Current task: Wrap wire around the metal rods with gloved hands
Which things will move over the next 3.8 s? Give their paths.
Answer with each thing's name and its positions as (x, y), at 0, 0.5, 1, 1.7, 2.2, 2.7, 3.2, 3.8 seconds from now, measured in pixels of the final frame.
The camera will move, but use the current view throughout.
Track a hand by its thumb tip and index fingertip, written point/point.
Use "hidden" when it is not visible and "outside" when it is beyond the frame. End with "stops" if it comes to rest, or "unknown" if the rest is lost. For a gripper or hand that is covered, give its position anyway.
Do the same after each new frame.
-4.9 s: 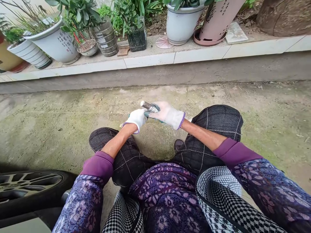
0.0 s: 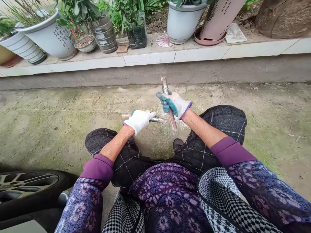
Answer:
wire-wrapped rod with a bent tip: (148, 119) (140, 105) (143, 108) (147, 111) (141, 106) (136, 117) (147, 117) (142, 107)
straight wire-wrapped rod: (169, 104) (163, 107) (157, 109) (166, 106) (157, 103) (155, 111) (166, 107) (150, 116)
left hand: (148, 119)/(152, 118) (150, 107)/(148, 106) unknown
right hand: (157, 96)/(160, 98) (149, 100)/(157, 103) (146, 115)/(151, 114) (153, 99)/(160, 101) (146, 108)/(149, 106) (146, 117)/(152, 115) (154, 99)/(160, 100) (144, 119)/(146, 117)

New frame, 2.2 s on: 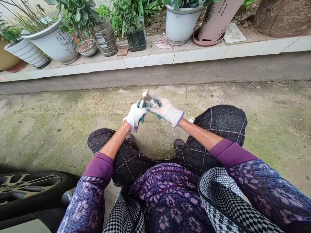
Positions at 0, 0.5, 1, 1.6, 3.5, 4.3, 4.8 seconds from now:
wire-wrapped rod with a bent tip: (141, 107) (137, 118) (147, 118) (142, 108) (138, 119) (140, 105) (139, 106)
straight wire-wrapped rod: (156, 104) (154, 111) (166, 108) (150, 117) (163, 116) (167, 108) (171, 109)
left hand: (150, 109)/(147, 109) (149, 117)/(148, 117) (148, 119)/(151, 117) (149, 111)/(146, 110) (146, 119)/(146, 118) (147, 96)/(147, 99) (141, 89)/(148, 97)
right hand: (146, 109)/(149, 107) (146, 118)/(152, 116) (154, 100)/(160, 101) (144, 120)/(146, 118) (146, 109)/(154, 110) (156, 95)/(161, 96) (159, 95)/(166, 97)

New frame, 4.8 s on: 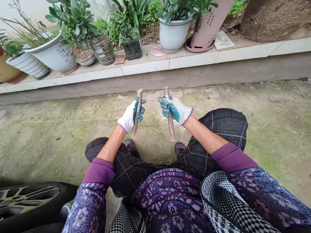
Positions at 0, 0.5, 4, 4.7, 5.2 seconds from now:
wire-wrapped rod with a bent tip: (138, 112) (139, 110) (89, 95) (137, 83) (155, 86)
straight wire-wrapped rod: (169, 113) (167, 114) (163, 122) stops
left hand: (139, 96)/(146, 103) (146, 108)/(141, 102) (84, 86)/(88, 90) (136, 74)/(138, 79) (144, 83)/(145, 84)
right hand: (157, 101)/(163, 103) (155, 103)/(161, 104) (169, 83)/(172, 83) (149, 93)/(148, 88) (162, 94)/(165, 94)

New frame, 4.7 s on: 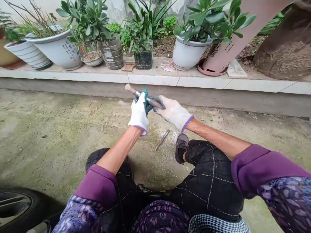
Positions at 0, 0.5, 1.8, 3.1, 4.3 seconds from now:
wire-wrapped rod with a bent tip: (145, 98) (164, 106) (165, 110) (167, 104) (168, 123)
left hand: (146, 89)/(147, 94) (153, 101)/(154, 101) (157, 113)/(158, 109) (157, 113)/(159, 113) (157, 127)/(158, 127)
right hand: (156, 111)/(155, 105) (171, 116)/(174, 117) (169, 117)/(167, 121) (168, 111)/(169, 113) (172, 127)/(174, 127)

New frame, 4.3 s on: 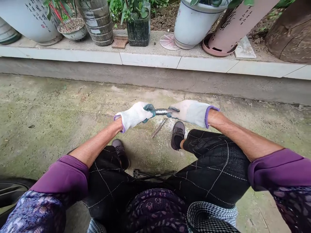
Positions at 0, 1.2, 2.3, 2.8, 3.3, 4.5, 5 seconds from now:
wire-wrapped rod with a bent tip: (165, 112) (164, 118) (162, 114) (164, 110) (162, 96) (164, 98) (160, 106)
left hand: (153, 116)/(154, 116) (148, 118)/(151, 119) (150, 114)/(151, 115) (150, 114)/(153, 114) (152, 104)/(156, 104) (154, 107)/(157, 106) (150, 107)/(150, 108)

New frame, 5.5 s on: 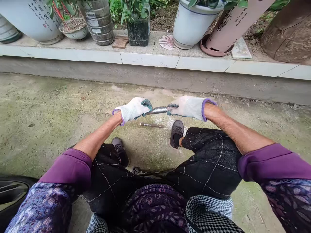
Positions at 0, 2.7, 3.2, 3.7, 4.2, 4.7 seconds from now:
wire-wrapped rod with a bent tip: (164, 109) hidden hidden (165, 129) (161, 91) (159, 98)
left hand: (149, 112)/(151, 112) (149, 96)/(151, 98) (159, 107)/(154, 107) (149, 119)/(152, 119) (152, 96)/(152, 96) (148, 100)/(147, 97)

